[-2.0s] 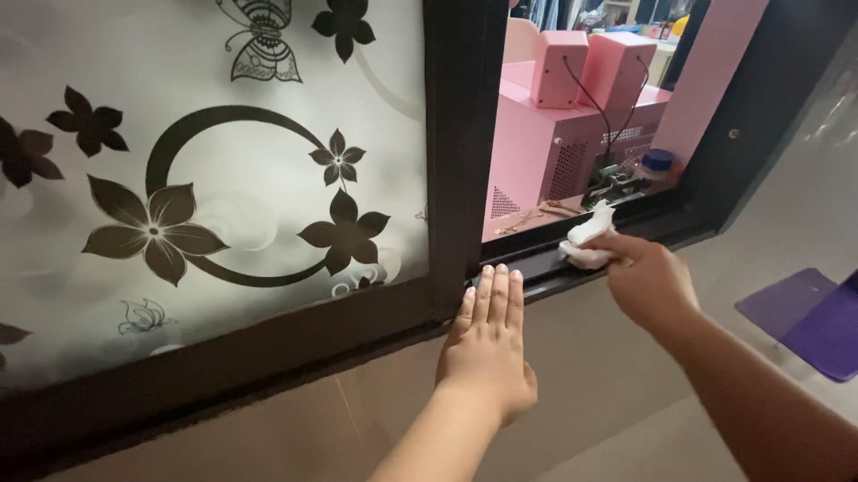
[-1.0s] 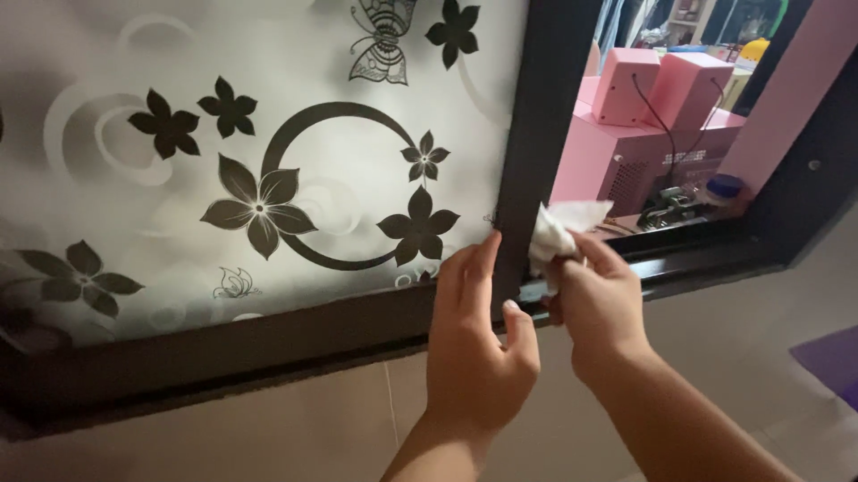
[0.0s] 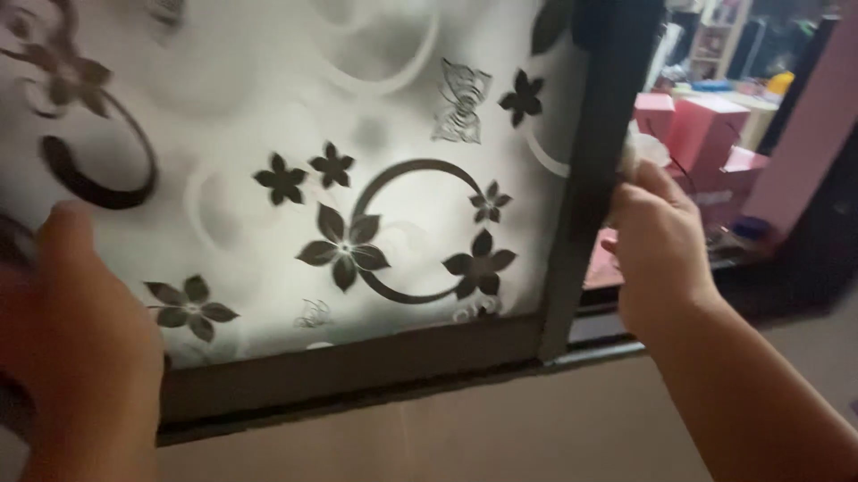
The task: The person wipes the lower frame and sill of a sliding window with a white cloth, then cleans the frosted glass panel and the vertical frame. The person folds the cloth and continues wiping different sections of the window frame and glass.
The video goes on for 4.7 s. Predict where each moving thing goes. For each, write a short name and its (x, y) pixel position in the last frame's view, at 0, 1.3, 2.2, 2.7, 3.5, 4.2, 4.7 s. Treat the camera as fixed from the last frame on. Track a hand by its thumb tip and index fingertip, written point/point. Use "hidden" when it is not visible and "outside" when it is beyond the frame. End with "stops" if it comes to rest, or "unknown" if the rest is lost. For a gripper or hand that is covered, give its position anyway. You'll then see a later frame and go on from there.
white cloth: (641, 151) hidden outside outside (177, 75) (217, 143) (245, 313)
frosted floral sliding window panel: (328, 174) (172, 154) outside outside (22, 54) stops
left hand: (64, 209)/(74, 226) outside (95, 189)/(77, 134) (260, 214)/(227, 150) (318, 216)/(273, 152) (202, 260)/(240, 188) (149, 163)/(260, 144)
right hand: (606, 206)/(598, 177) (414, 89)/(389, 44) (128, 21)/(179, 29) (172, 86)/outside unknown

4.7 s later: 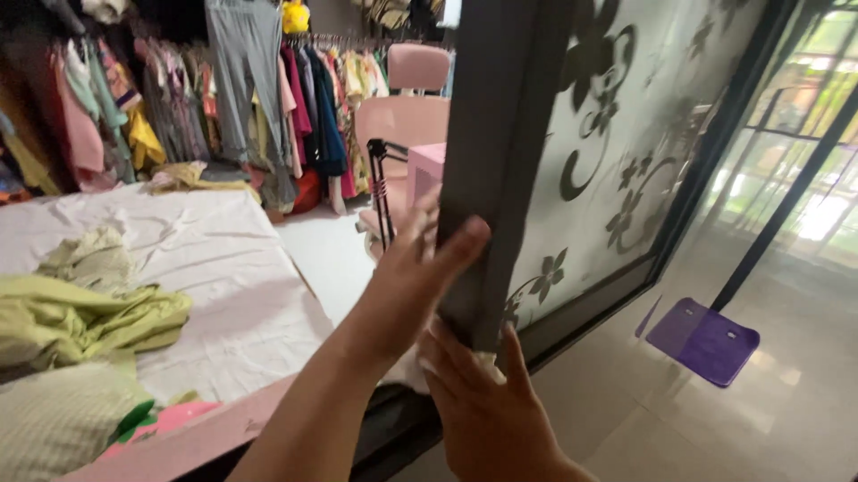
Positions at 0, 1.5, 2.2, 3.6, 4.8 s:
white cloth: (418, 370) (414, 120) (425, 88) (419, 250) (420, 384)
left hand: (475, 227)/(450, 193) (406, 219)/(441, 233) (445, 244)/(449, 220) (409, 270)/(429, 251) (495, 294)/(435, 240)
right hand: (447, 400)/(418, 358) (467, 210)/(416, 144) (459, 179)/(426, 129) (437, 319)/(412, 271) (432, 414)/(389, 371)

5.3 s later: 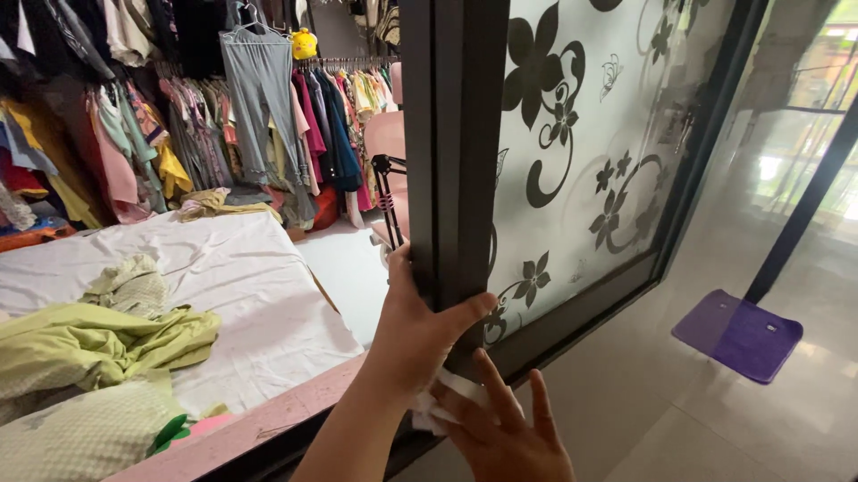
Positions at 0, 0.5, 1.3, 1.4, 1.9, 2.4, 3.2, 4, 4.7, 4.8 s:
white cloth: (449, 399) (543, 235) (536, 139) (540, 189) (523, 251) (523, 331) (619, 267) (617, 314) (611, 323) (611, 322)
left hand: (490, 301)/(437, 252) (471, 273)/(441, 250) (452, 261)/(437, 246) (455, 258)/(438, 247) (445, 265)/(411, 236) (429, 274)/(401, 243) (433, 270)/(408, 244) (540, 302)/(504, 263) (524, 311)/(527, 277) (523, 310)/(525, 275)
right hand: (425, 476)/(423, 406) (505, 304)/(523, 242) (478, 224)/(517, 145) (484, 257)/(519, 184) (487, 325)/(501, 253) (528, 370)/(507, 332) (620, 303)/(607, 270) (614, 305)/(612, 287) (612, 324)/(604, 333) (610, 323)/(617, 340)

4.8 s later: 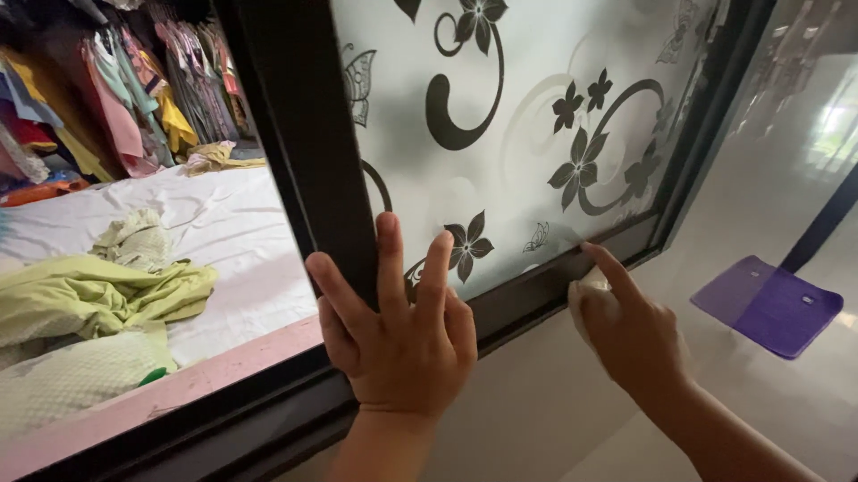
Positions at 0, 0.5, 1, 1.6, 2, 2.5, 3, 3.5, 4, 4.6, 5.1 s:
white cloth: (586, 297) (590, 297) (592, 297) (608, 281) (606, 295) (555, 323) outside (337, 376) (86, 468) outside (312, 407)
left hand: (435, 285)/(439, 237) (439, 290)/(438, 237) (439, 287)/(440, 237) (443, 291)/(442, 235) (445, 290)/(441, 234) (449, 327)/(462, 260) outside/(33, 465) outside outside/(27, 475) outside outside
right hand: (584, 299)/(591, 320) (584, 301)/(589, 256) (592, 302)/(590, 309) (608, 295)/(604, 246) (612, 287)/(604, 242) (560, 311)/(566, 254) outside/(310, 441) (352, 391)/(340, 366) outside outside (304, 403)/(314, 394)

